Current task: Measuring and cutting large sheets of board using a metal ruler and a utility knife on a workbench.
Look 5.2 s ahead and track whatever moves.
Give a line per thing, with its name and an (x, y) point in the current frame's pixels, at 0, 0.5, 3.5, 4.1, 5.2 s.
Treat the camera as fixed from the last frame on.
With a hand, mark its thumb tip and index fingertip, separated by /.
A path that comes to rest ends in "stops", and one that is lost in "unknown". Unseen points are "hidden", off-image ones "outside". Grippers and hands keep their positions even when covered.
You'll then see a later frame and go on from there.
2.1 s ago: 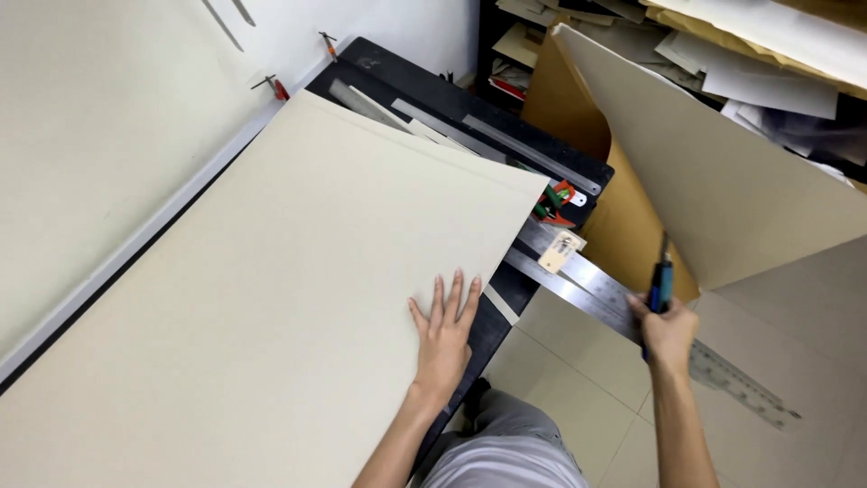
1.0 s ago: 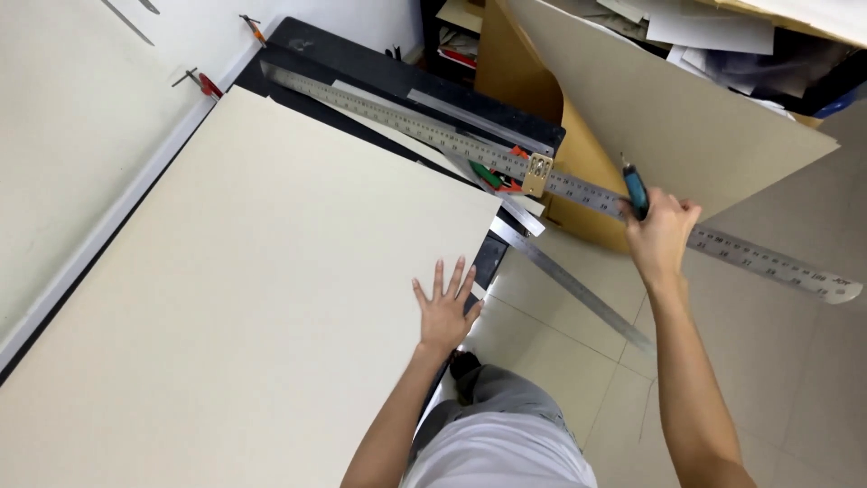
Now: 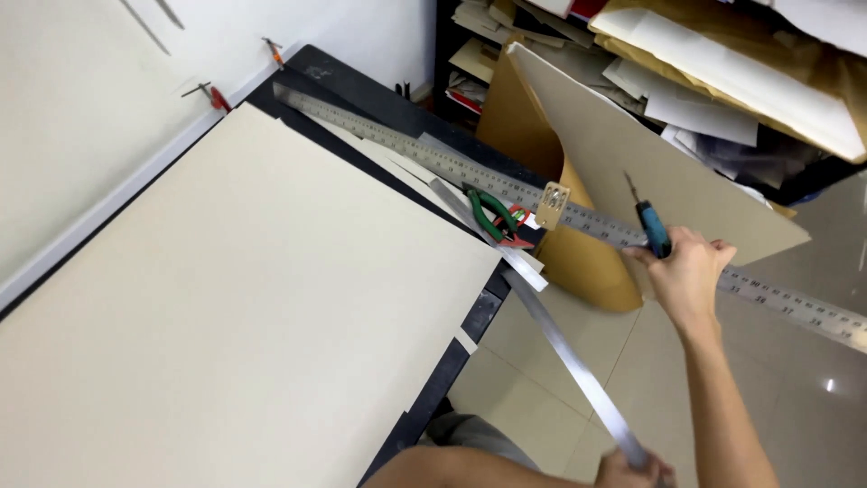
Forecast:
long steel ruler with brass stop: (531, 198) (521, 143) outside outside outside
shorter plain steel ruler: (580, 373) (579, 325) (114, 255) stops
blue and black utility knife: (653, 228) (654, 148) (408, 410) (362, 474) hidden
large cream board sheet: (224, 325) (224, 325) (224, 325) (224, 325) (237, 404)
left hand: (660, 441)/(658, 445) (628, 380)/(635, 379) outside outside outside
right hand: (628, 246)/(652, 252) (622, 181)/(671, 186) (404, 410)/(391, 412) (344, 475)/(347, 453) unknown

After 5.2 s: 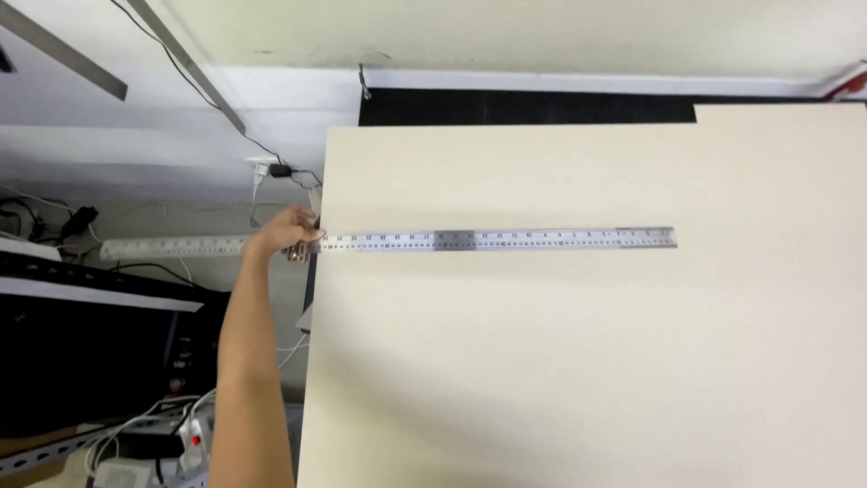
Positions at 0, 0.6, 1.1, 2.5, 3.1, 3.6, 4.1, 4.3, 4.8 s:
long steel ruler with brass stop: (352, 243) (358, 169) (368, 161) (407, 152) (413, 146) (399, 151) (361, 161) (365, 170) (342, 287)
blue and black utility knife: hidden hidden outside (730, 204) (712, 168) (750, 178) (651, 143) (649, 155) (666, 270)
large cream board sheet: (610, 319) (583, 302) (602, 298) stops
left hand: (324, 237)/(314, 220) (340, 163)/(326, 139) (482, 182)/(484, 155) (652, 188)/(636, 162) (658, 185)/(639, 158) (657, 185)/(638, 157) (481, 160)/(474, 140) (328, 160)/(328, 161) (305, 286)/(296, 260)

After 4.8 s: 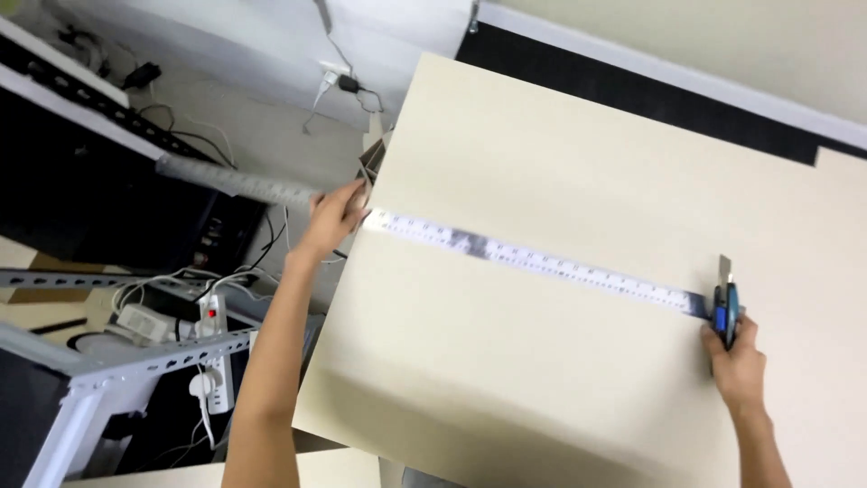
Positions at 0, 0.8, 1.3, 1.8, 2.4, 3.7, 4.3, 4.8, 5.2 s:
long steel ruler with brass stop: (398, 224) (432, 271) (433, 275) (410, 265) (416, 271) (431, 277) (360, 395) (354, 411) (353, 409)
blue and black utility knife: (725, 312) (791, 400) (783, 428) (794, 447) (768, 427) (736, 386) outside outside outside
left hand: (364, 211)/(362, 183) (703, 399)/(716, 366) (704, 399)/(705, 365) (697, 404)/(701, 367) (693, 398)/(698, 368) (379, 225)/(359, 220) (311, 365)/(317, 351) (302, 389)/(315, 372) (299, 389)/(316, 364)
right hand: (710, 328)/(735, 318) (773, 415)/(796, 404) (773, 444)/(798, 419) (783, 458)/(809, 437) (762, 444)/(783, 419) (732, 411)/(750, 394) outside outside outside

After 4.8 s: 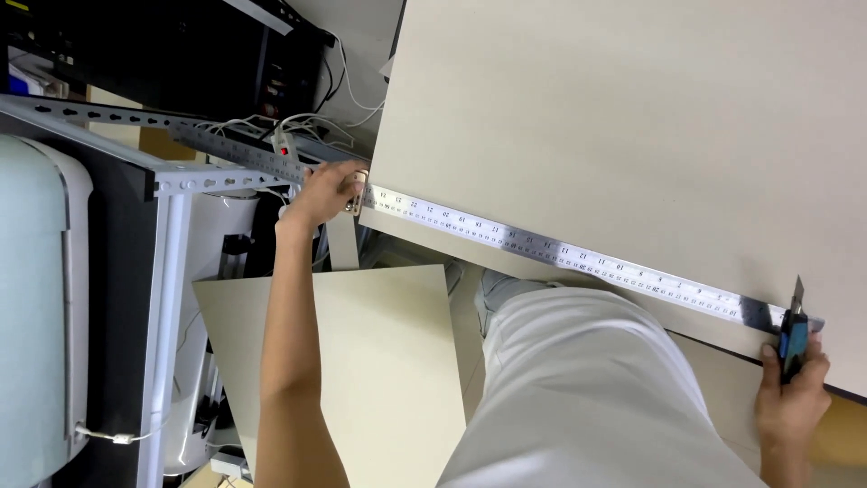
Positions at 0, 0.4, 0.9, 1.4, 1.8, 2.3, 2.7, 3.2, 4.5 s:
long steel ruler with brass stop: (409, 207) (406, 207) (402, 205) (415, 213) (416, 221) (428, 227) (443, 234) (442, 232) (388, 176)
blue and black utility knife: (793, 339) (787, 340) (803, 353) outside (839, 407) (838, 417) (847, 420) outside outside
left hand: (356, 185)/(369, 171) (354, 187)/(370, 167) (581, 291)/(618, 274) (755, 359)/(816, 356) (767, 361)/(812, 358) (799, 360)/(851, 370) (802, 365)/(854, 370) (782, 359)/(843, 364) (385, 113)/(354, 151)
right hand: (771, 350)/(811, 343) (763, 347)/(811, 333) (780, 351)/(823, 345) (852, 409)/outside (813, 436)/(857, 412) (819, 438)/(862, 417) (824, 438)/outside (850, 455)/outside outside

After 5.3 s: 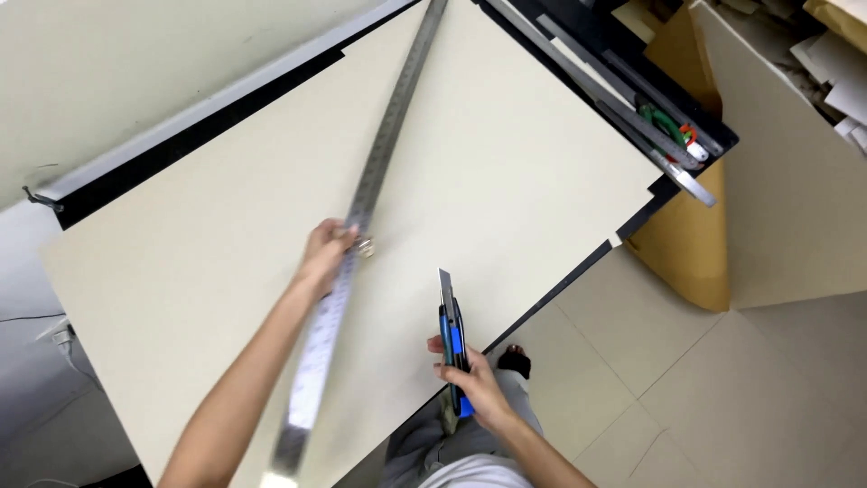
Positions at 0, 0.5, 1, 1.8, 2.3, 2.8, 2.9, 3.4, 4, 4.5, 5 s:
long steel ruler with brass stop: (360, 217) (560, 147) (663, 118) (616, 128) stops
shorter plain steel ruler: (596, 88) (596, 88) (596, 88) hidden hidden (491, 195) (484, 207) (426, 210) (303, 233) (310, 231) (303, 239)
blue and black utility knife: (454, 346) (639, 302) (758, 223) hidden hidden (590, 281) (574, 289) (524, 291) (386, 287) (334, 256) (326, 255)
large cream board sheet: (366, 264) (366, 264) (366, 264) (366, 264) (346, 261) (349, 251) (357, 240) (239, 323) (213, 325) stops
left hand: (358, 226)/(350, 226) (540, 168)/(532, 169) (629, 209)/(623, 193) (501, 362)/(471, 350) (345, 461)/(307, 475) outside (115, 474)/outside outside (123, 429)/(103, 415) (304, 245)/(270, 204) (303, 255)/(255, 213)
right hand: (438, 367)/(430, 344) (620, 319)/(617, 317) (728, 239)/(742, 238) unknown

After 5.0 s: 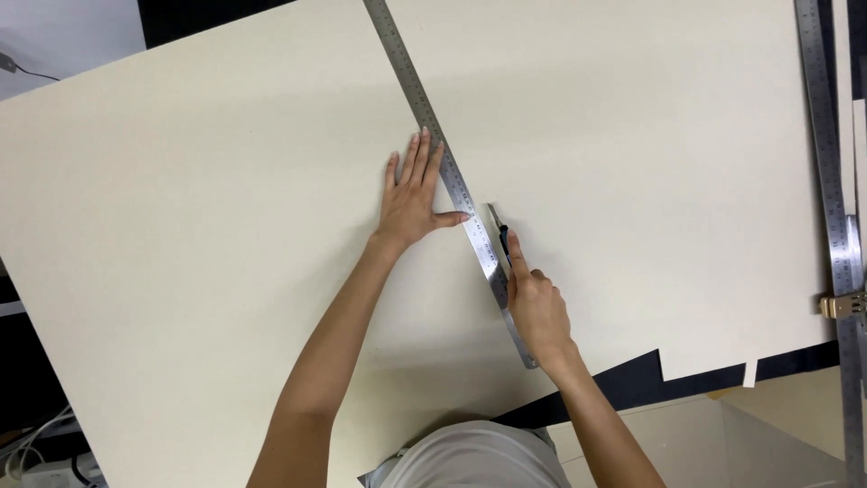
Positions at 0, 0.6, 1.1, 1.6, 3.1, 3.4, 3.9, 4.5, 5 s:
blue and black utility knife: (507, 244) (505, 242) (504, 241) (503, 241) (528, 270) (438, 16) (415, 11) (538, 214) (553, 213)
left hand: (471, 219)/(442, 144) (477, 207)/(443, 124) (476, 208)/(443, 123) (472, 210)/(443, 126) stops
right hand: (515, 276)/(511, 234) (515, 281)/(507, 237) (515, 283)/(506, 240) (513, 282)/(504, 238) (545, 300)/(526, 272) (453, 46)/(442, 0) (437, 22)/(416, 9) (545, 230)/(537, 206) (562, 220)/(538, 202)

